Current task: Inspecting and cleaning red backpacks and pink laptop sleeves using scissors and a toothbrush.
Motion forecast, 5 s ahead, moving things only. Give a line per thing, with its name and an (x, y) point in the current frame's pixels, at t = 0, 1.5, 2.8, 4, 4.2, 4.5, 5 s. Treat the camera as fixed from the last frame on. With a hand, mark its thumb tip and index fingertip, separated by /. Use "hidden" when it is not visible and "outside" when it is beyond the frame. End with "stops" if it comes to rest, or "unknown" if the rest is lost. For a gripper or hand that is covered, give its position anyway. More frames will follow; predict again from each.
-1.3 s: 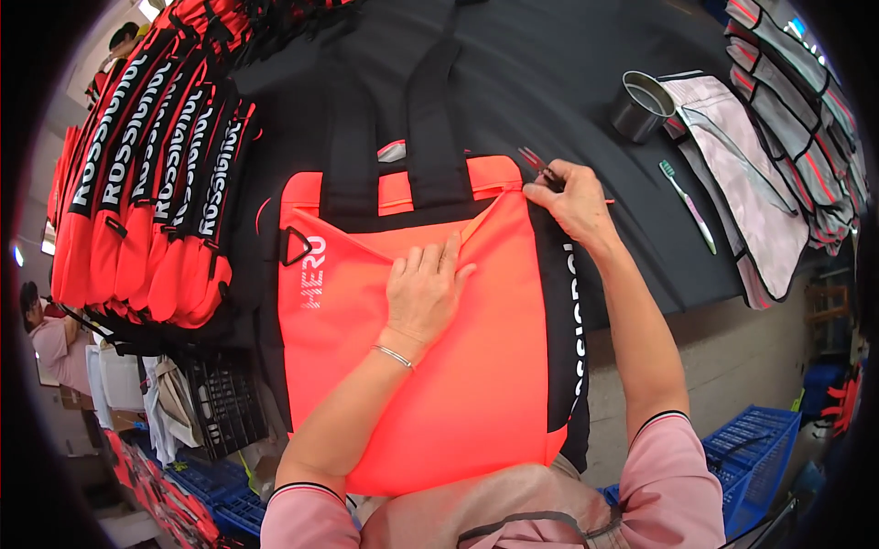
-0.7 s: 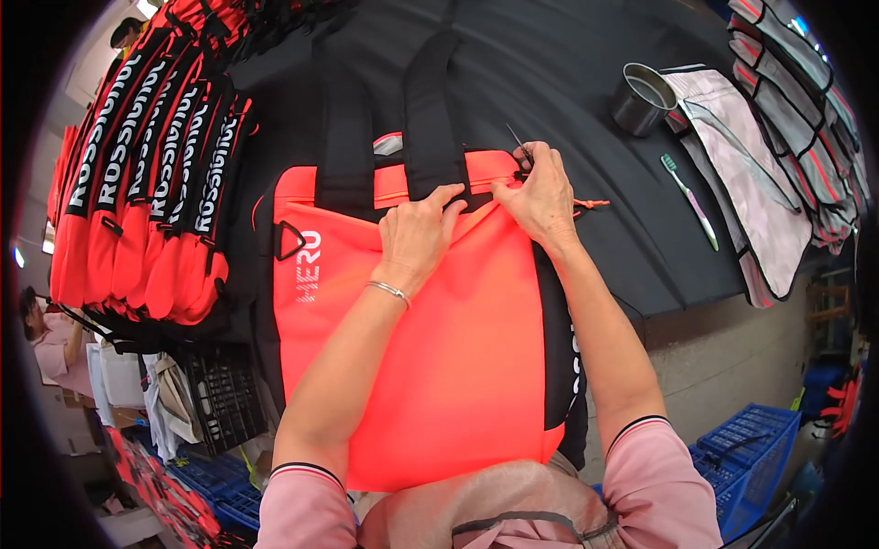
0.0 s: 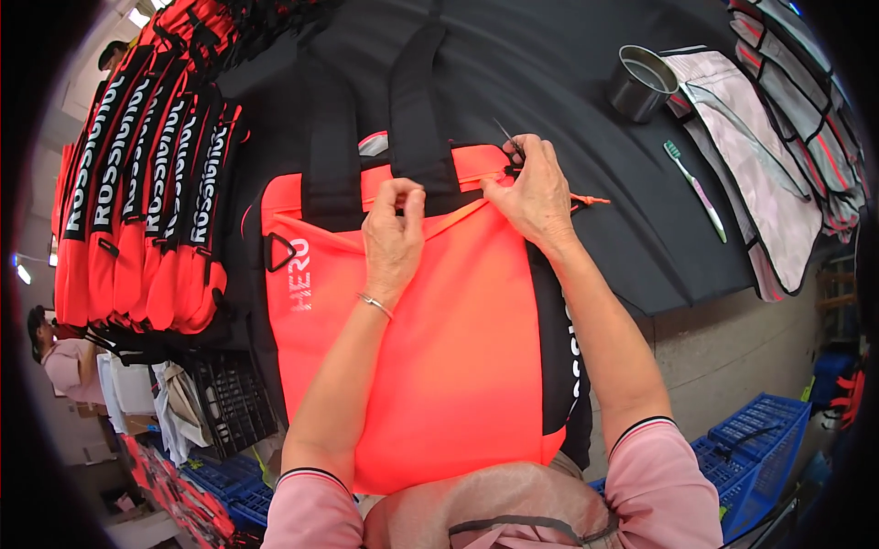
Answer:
black thread snips with orange cord: (515, 150) (465, 180) (454, 170) (441, 187) (447, 173) (444, 176) (433, 196)
left hand: (418, 193)/(415, 190) (436, 190)/(431, 196) (394, 196)/(387, 193) (389, 201)/(384, 194) (419, 200)/(403, 201) (409, 193)/(398, 201) (407, 193)/(395, 201)
right hand: (493, 181)/(514, 148) (465, 192)/(475, 174) (446, 173)/(458, 161) (438, 196)/(452, 181) (440, 182)/(459, 169) (440, 187)/(460, 174) (431, 203)/(442, 187)

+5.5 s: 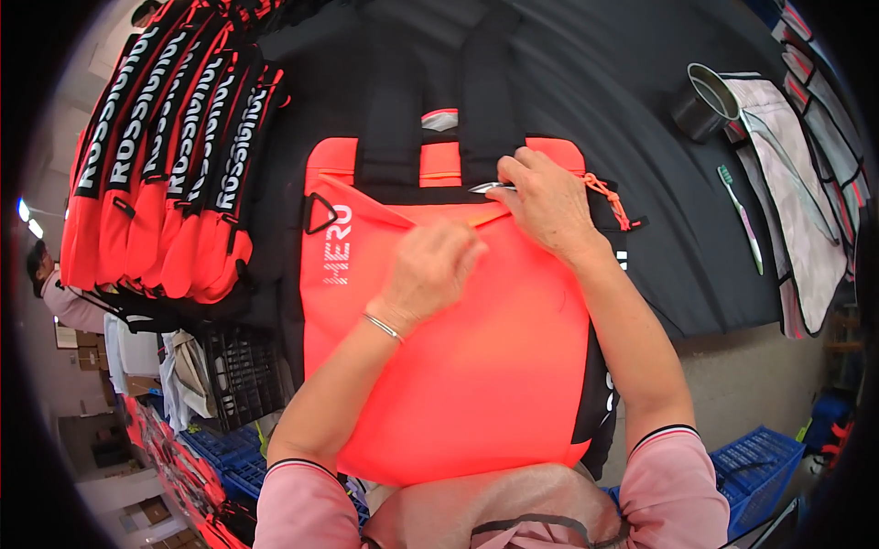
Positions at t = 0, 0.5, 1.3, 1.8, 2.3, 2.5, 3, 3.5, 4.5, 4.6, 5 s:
black thread snips with orange cord: (500, 188) (503, 183) (437, 178) (428, 182) (438, 175) (436, 178) (438, 192) (434, 209) (437, 212) (437, 211) (407, 173)
left hand: (475, 245)/(472, 239) (389, 195)/(390, 178) (393, 190)/(393, 189) (392, 189)/(392, 186) (378, 197)/(374, 191) (351, 176)/(348, 167) (358, 174)/(354, 175) (361, 197)/(357, 195) (356, 207)/(352, 203) (359, 206)/(354, 202) (352, 200)/(348, 197)
right hand: (495, 190)/(512, 179) (496, 196)/(516, 171) (430, 189)/(445, 169) (428, 187)/(439, 169) (435, 191)/(452, 161) (433, 191)/(449, 163) (445, 193)/(452, 175) (443, 212)/(444, 194) (446, 215)/(446, 197) (445, 213)/(446, 197) (401, 185)/(418, 164)

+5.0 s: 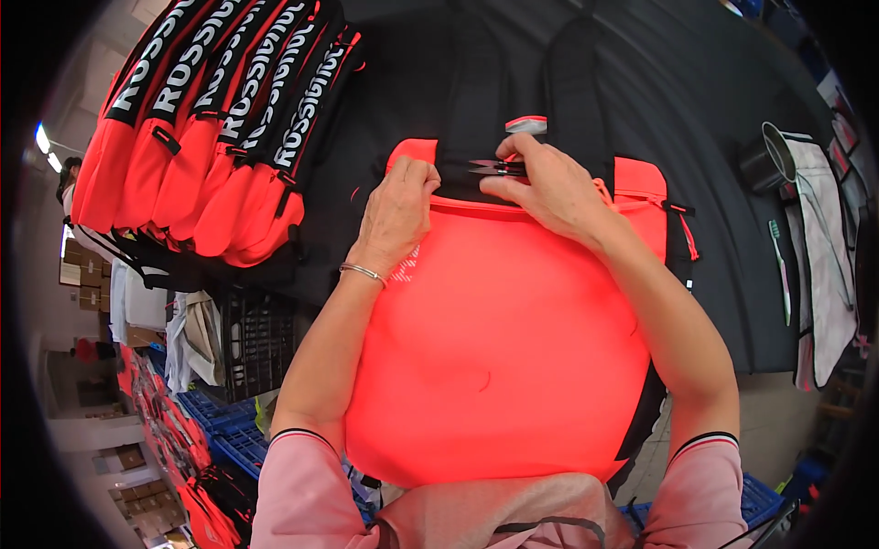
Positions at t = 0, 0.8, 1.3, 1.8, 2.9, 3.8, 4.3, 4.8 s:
red and black HERO backpack: (510, 318) (503, 318) (507, 324) (515, 311) (474, 361) (474, 350) (478, 356) (476, 362)
black thread snips with orange cord: (500, 167) (481, 167) (622, 225) (636, 225) (399, 271) (397, 258) (401, 243) (401, 243)
left hand: (431, 183)/(429, 179) (429, 182)/(426, 177) (554, 439)/(552, 439) (382, 336)/(373, 307) (358, 331)/(361, 328) (391, 402)/(399, 367) (415, 400)/(393, 374) (411, 411)/(380, 373)
right hand: (494, 179)/(511, 160) (478, 169)/(498, 151) (615, 228)/(627, 198) (641, 227)/(639, 203) (381, 265)/(414, 288) (383, 252)/(421, 271) (391, 240)/(422, 262) (390, 239)/(420, 259)

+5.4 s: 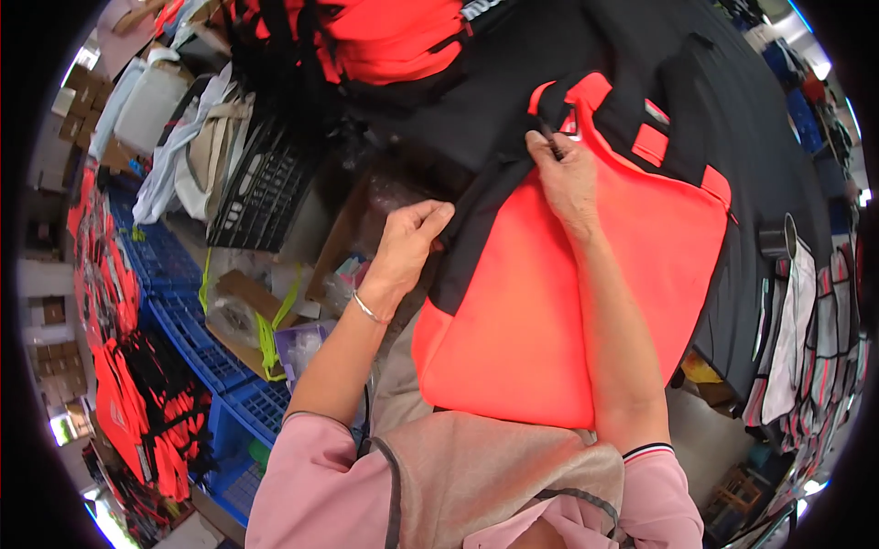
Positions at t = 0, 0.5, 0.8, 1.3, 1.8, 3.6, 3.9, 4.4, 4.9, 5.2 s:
red and black HERO backpack: (566, 258) (561, 247) (544, 242) (533, 194) (579, 214) (580, 231) stops
black thread snips with orange cord: (549, 140) (741, 191) (738, 238) (746, 242) (746, 242) (729, 138) (677, 163) (690, 290) (707, 297) (673, 300)
green and white toothbrush: (760, 320) (760, 320) (760, 320) (753, 317) (775, 294) (756, 315) stops
left hand: (449, 210)/(456, 216) (434, 208)/(406, 181) (421, 187)/(388, 160) (419, 89)/(420, 61) (623, 90)/(622, 79) (646, 160)/(624, 164) (618, 103)/(612, 111) (592, 270)/(595, 258) (654, 332)/(657, 310) (612, 333)/(631, 318)
right hand: (530, 133)/(545, 165) (735, 183)/(727, 183) (735, 246)/(743, 239) (747, 327)/(749, 322) (763, 310)/(767, 305) (725, 148)/(720, 154) (648, 159)/(651, 145) (662, 280)/(670, 272) (682, 290)/(682, 296) (656, 301)/(633, 315)

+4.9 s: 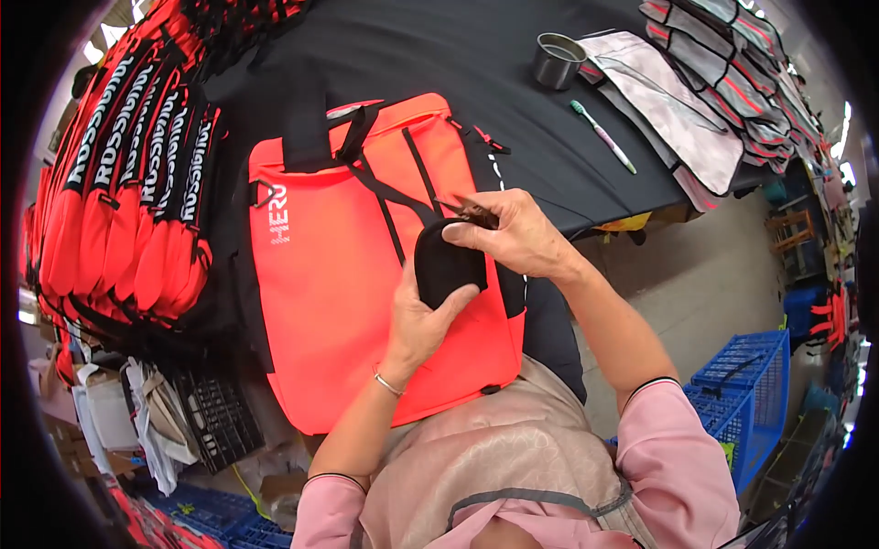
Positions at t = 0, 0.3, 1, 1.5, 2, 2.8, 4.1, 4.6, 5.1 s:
black thread snips with orange cord: (474, 213) (457, 245) (461, 295) (477, 292) (481, 309) (443, 310) (466, 316) (453, 317) (453, 318)
left hand: (473, 283)/(462, 262) (451, 313)/(445, 292) (446, 314)/(442, 295) (448, 318)/(446, 301) (455, 329)/(457, 309) (441, 372)/(441, 354) (476, 384)/(463, 349) (427, 378)/(402, 361) (415, 321)/(396, 351)
right hand: (447, 233)/(465, 232) (446, 261)/(450, 285) (468, 304)/(480, 285) (479, 302)/(487, 292) (488, 311)/(497, 301) (440, 329)/(420, 316) (454, 317)/(462, 319) (439, 317)/(449, 320) (447, 317)/(453, 315)

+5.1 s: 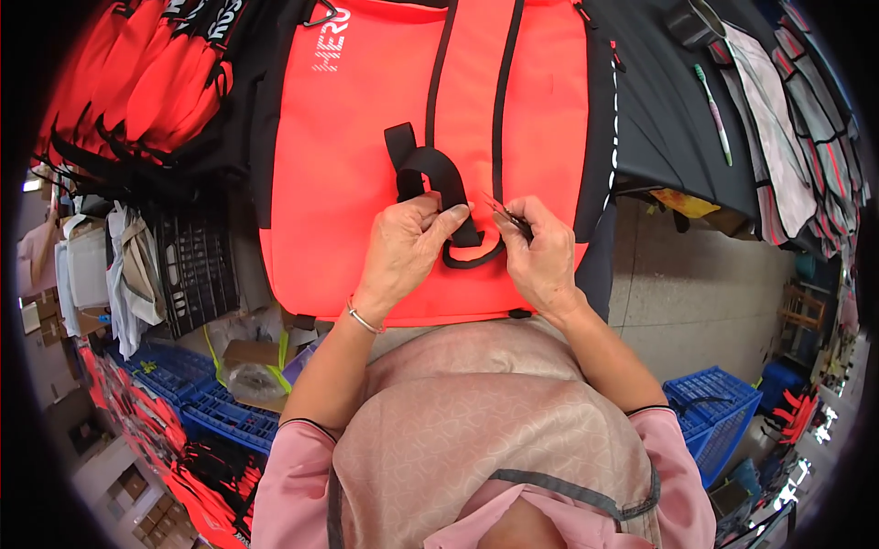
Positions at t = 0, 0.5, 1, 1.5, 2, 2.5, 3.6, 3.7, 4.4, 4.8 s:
red and black HERO backpack: (434, 148) (434, 148) (434, 148) (434, 148) (455, 135) (466, 143) (449, 136) stops
black thread snips with orange cord: (512, 220) (529, 218) (537, 224) (581, 84) (464, 7) (505, 11) (491, 74) (546, 67) (510, 130) (513, 189)
left hand: (462, 208)/(427, 237) (466, 347)/(489, 333) (410, 286)/(435, 271) (500, 286)/(533, 244) (323, 189)/(283, 150) outside (328, 3)/outside (397, 58)/(423, 52) (469, 199)/(462, 164) (472, 204)/(469, 178)
right hand: (500, 216)/(509, 217) (509, 213)/(512, 223) (518, 219)/(522, 221) (549, 74)/(564, 77) (473, 7)/outside (481, 0)/(478, 8) (430, 68)/(444, 34) (469, 55)/(484, 29) (482, 127)/(476, 133) (513, 199)/(523, 184)

